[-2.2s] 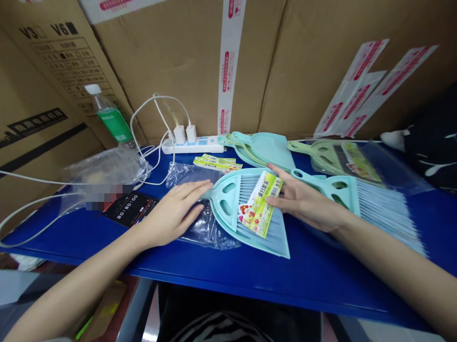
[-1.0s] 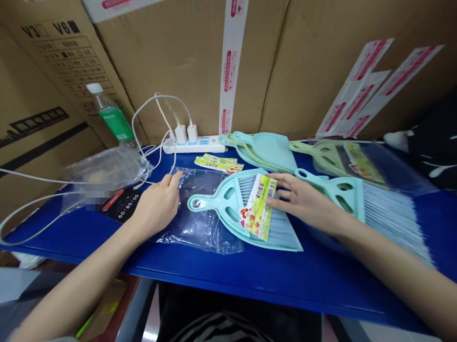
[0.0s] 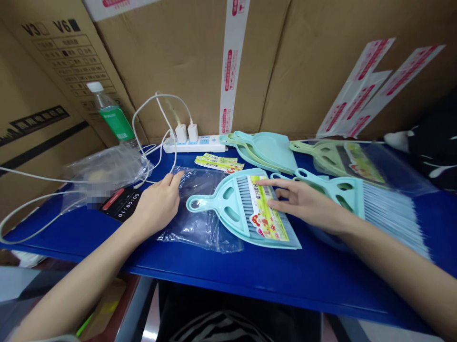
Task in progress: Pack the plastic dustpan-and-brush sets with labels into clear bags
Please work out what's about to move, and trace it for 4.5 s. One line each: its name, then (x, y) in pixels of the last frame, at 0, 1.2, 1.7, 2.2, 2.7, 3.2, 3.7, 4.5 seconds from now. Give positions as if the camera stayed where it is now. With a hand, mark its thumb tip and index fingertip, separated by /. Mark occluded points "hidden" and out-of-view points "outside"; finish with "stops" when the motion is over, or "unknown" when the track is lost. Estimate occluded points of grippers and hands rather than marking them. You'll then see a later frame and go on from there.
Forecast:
light blue dustpan-and-brush set: (243, 206) (237, 206) (234, 210) (234, 210) (225, 209) (226, 208) (223, 209) (207, 209)
yellow-green paper label: (266, 208) (255, 213) (255, 213) (255, 213) (244, 214) (244, 212) (241, 213) (225, 213)
clear plastic bag: (203, 210) (213, 212) (212, 214) (212, 215) (212, 214) (216, 214) (217, 214) (220, 215)
left hand: (173, 190)/(181, 174) (177, 187)/(182, 157) (180, 192)/(185, 159) (185, 193)/(182, 158) (176, 194)/(184, 163) (173, 197)/(186, 167) (170, 196)/(184, 168) (154, 197)/(174, 178)
right hand: (261, 202)/(250, 186) (262, 192)/(251, 176) (259, 196)/(251, 183) (259, 196)/(250, 184) (258, 196)/(249, 183) (247, 206)/(239, 188) (253, 202)/(241, 188) (253, 207)/(240, 192)

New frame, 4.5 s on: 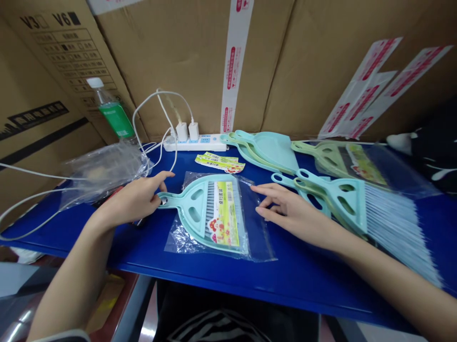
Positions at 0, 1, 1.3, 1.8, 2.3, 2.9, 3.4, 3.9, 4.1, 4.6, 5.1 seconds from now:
light blue dustpan-and-brush set: (207, 208) (203, 208) (203, 209) (205, 210) (212, 208) (226, 198) (229, 195) stops
yellow-green paper label: (225, 213) (222, 213) (222, 214) (222, 216) (226, 222) (232, 213) (232, 206) stops
clear plastic bag: (220, 215) (217, 214) (216, 215) (220, 218) (226, 224) (233, 217) (233, 210) (232, 208) stops
left hand: (153, 196)/(174, 176) (150, 199)/(174, 181) (148, 197)/(172, 182) (198, 237)/(210, 224) (199, 243)/(213, 260) (193, 214)/(205, 230) (189, 203)/(199, 213) (187, 199)/(198, 208) (186, 198)/(199, 204) (185, 197)/(201, 201) (186, 196)/(201, 198)
right hand: (253, 207)/(240, 192) (251, 199)/(239, 187) (253, 200)/(242, 190) (260, 198)/(251, 194) (263, 196)/(256, 190) (281, 204)/(265, 191) (288, 213)/(272, 200) (290, 222)/(278, 219) (291, 224)/(281, 225) (291, 223)/(285, 232) (278, 222)/(264, 222)

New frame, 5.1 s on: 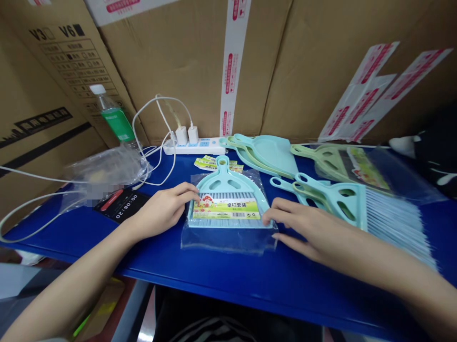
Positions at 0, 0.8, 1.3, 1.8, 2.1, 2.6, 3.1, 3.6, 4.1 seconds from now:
left hand: (183, 200)/(199, 202) (202, 222)/(203, 224) (201, 224)/(203, 227) (198, 224)/(200, 231) (195, 224)/(196, 233) (193, 224)/(194, 234) (193, 226)/(195, 236) (194, 226)/(194, 236) (196, 224)/(191, 236)
right hand: (276, 228)/(262, 227) (266, 233)/(258, 228) (264, 230)/(260, 235) (265, 230)/(259, 235) (265, 228)/(259, 236) (267, 225)/(263, 238) (267, 226)/(259, 229) (267, 224)/(257, 231) (266, 232)/(264, 243)

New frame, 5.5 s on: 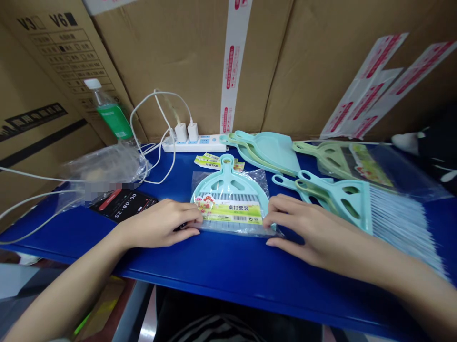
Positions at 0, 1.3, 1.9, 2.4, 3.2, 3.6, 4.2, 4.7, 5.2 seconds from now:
left hand: (199, 228)/(195, 233) (203, 220)/(196, 229) (203, 222)/(197, 232) (202, 218)/(201, 227) (197, 211)/(202, 213) (200, 214)/(221, 218) (201, 217)/(226, 215) (201, 217)/(225, 216) (204, 219)/(226, 216)
right hand: (268, 236)/(266, 234) (263, 216)/(269, 230) (264, 220)/(270, 237) (262, 222)/(278, 240) (267, 224)/(275, 231) (266, 223)/(276, 229) (266, 215)/(270, 221) (259, 217)/(276, 228) (243, 222)/(234, 219)

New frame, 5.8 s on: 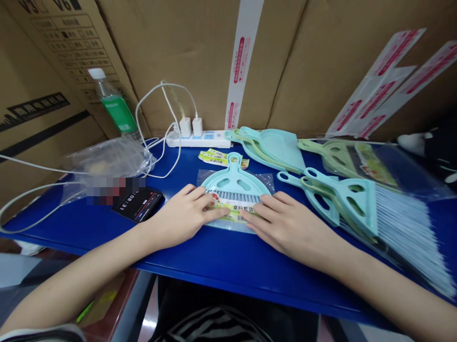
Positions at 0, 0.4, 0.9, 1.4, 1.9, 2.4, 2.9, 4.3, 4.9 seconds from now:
left hand: (210, 213)/(227, 210) (216, 214)/(226, 211) (213, 212)/(227, 210) (216, 214)/(224, 214) (213, 214)/(227, 212) (211, 214)/(228, 212) (211, 215)/(230, 212) (197, 208)/(212, 210) (183, 200)/(202, 210)
right hand: (248, 218)/(243, 216) (257, 220)/(237, 213) (255, 218)/(239, 215) (255, 221)/(233, 213) (255, 221)/(234, 215) (255, 221)/(235, 213) (256, 219)/(242, 220) (269, 215)/(258, 224) (279, 214)/(268, 227)

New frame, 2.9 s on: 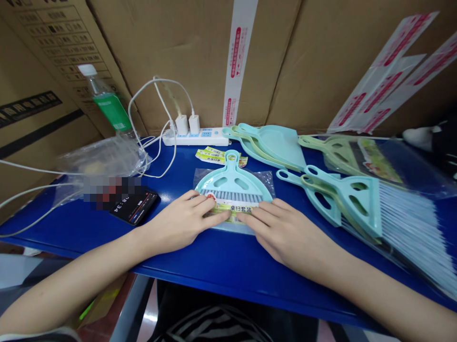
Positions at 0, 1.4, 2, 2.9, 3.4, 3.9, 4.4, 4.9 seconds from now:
left hand: (207, 216)/(227, 213) (193, 209)/(209, 211) (178, 202)/(198, 211) (178, 201)/(191, 212) (184, 202)/(195, 212) (196, 204)/(191, 212) (196, 208)/(206, 210) (188, 202)/(190, 210)
right hand: (253, 220)/(240, 221) (267, 216)/(256, 224) (277, 215)/(266, 228) (278, 211)/(276, 227) (278, 209)/(268, 223) (271, 213)/(273, 217) stops

